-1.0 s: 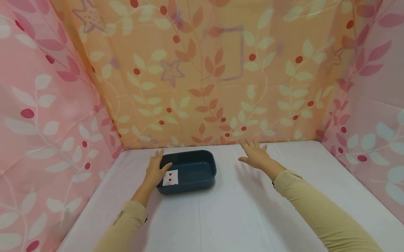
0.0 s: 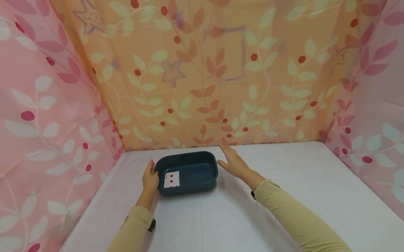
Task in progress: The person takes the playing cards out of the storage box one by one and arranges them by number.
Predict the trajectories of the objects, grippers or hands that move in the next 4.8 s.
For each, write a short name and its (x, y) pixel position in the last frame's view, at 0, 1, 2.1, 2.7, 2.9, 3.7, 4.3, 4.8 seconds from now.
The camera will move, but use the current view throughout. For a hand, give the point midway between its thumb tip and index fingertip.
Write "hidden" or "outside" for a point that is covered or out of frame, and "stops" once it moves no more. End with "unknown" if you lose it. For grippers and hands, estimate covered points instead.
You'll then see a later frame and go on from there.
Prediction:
three of hearts playing card: (172, 181) (172, 181) (171, 181) (172, 181) (172, 182) (173, 182) (172, 177) (185, 165)
right hand: (217, 154) (182, 169) (174, 180) (176, 181) (177, 181) (177, 181) (176, 173) (190, 161)

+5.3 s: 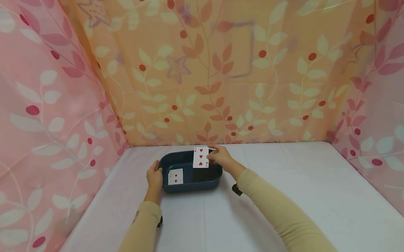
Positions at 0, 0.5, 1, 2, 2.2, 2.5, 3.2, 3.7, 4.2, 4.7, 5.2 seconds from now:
three of hearts playing card: (201, 157) (212, 154) (221, 152) (232, 154) (232, 155) (233, 157) stops
right hand: (206, 151) (218, 149) (227, 148) (239, 152) (240, 153) (239, 154) (241, 156) (243, 156) (236, 151) (223, 152) (202, 159)

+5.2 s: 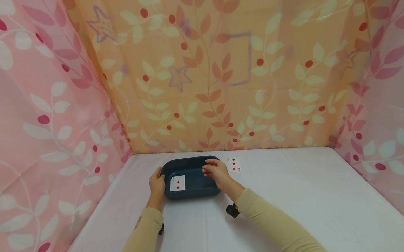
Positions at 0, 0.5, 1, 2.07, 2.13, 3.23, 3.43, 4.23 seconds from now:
three of diamonds playing card: (178, 185) (178, 185) (178, 185) hidden hidden (177, 185) (177, 185) (189, 173)
right hand: (204, 164) (189, 172) (182, 179) unknown

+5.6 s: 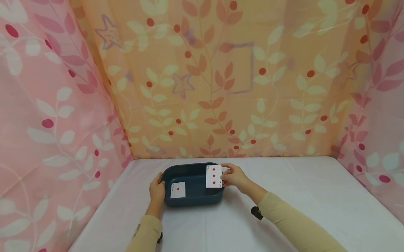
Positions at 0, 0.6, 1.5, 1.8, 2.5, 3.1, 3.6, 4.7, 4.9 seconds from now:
three of diamonds playing card: (214, 176) (225, 175) (243, 173) (247, 173) (255, 173) (258, 174) (257, 173) stops
right hand: (220, 173) (231, 171) (251, 170) (256, 170) (263, 171) stops

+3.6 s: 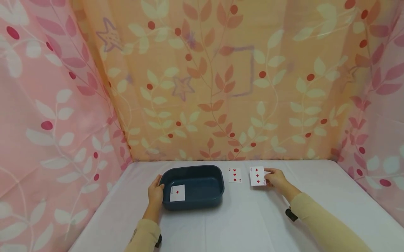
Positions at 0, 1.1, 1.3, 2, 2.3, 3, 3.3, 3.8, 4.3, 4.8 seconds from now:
right hand: (266, 175) (264, 174) (265, 174) (269, 174) (266, 171) (248, 169) (240, 169) (229, 170) (217, 172) (206, 178)

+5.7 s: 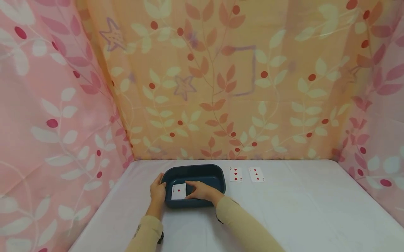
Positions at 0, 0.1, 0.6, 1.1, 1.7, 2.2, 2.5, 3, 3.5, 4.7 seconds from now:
two of diamonds playing card: (179, 193) (179, 193) (179, 192) (179, 193) (180, 193) (180, 193) (180, 192) (180, 192) (181, 191) (197, 182)
right hand: (184, 191) (183, 191) (182, 192) (182, 194) (184, 194) (184, 194) (183, 192) (182, 190) (183, 188) (201, 176)

